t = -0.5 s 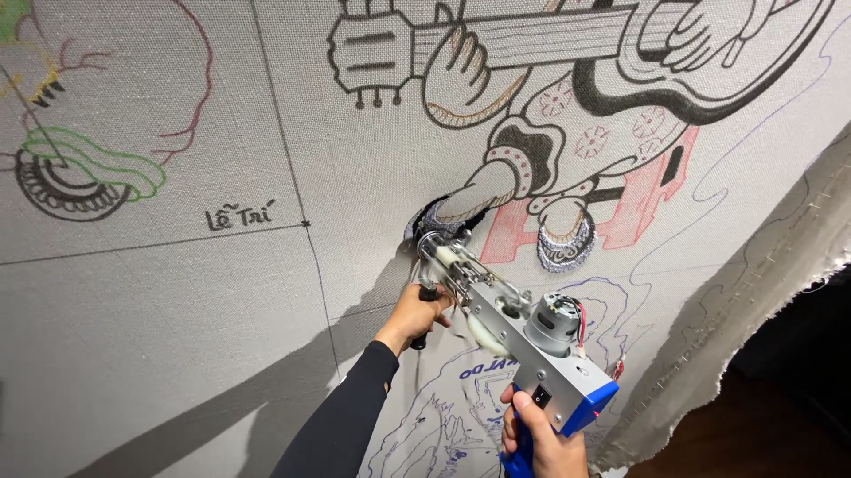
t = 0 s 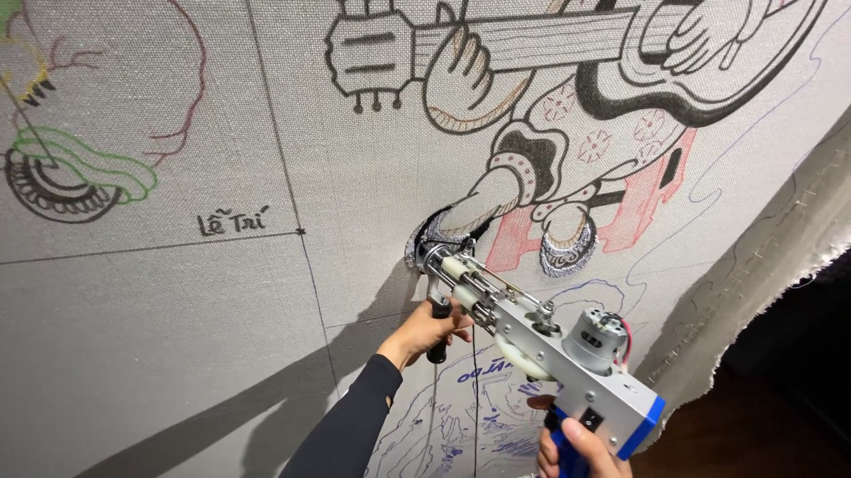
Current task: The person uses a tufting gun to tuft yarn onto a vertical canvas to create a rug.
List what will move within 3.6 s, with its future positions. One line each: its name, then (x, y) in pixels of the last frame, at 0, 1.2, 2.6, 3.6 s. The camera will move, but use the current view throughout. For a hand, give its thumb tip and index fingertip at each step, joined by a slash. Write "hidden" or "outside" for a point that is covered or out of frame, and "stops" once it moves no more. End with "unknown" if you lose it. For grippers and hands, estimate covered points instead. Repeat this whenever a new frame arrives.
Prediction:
silver and blue tufting gun: (548, 352) (561, 365) (515, 343) (515, 341)
left hand: (465, 319)/(458, 316) (485, 348)/(477, 347) (444, 298)/(446, 296) (438, 303)/(441, 302)
right hand: (569, 425)/(553, 402) (601, 438)/(559, 425) (514, 397)/(502, 402) (529, 393)/(494, 397)

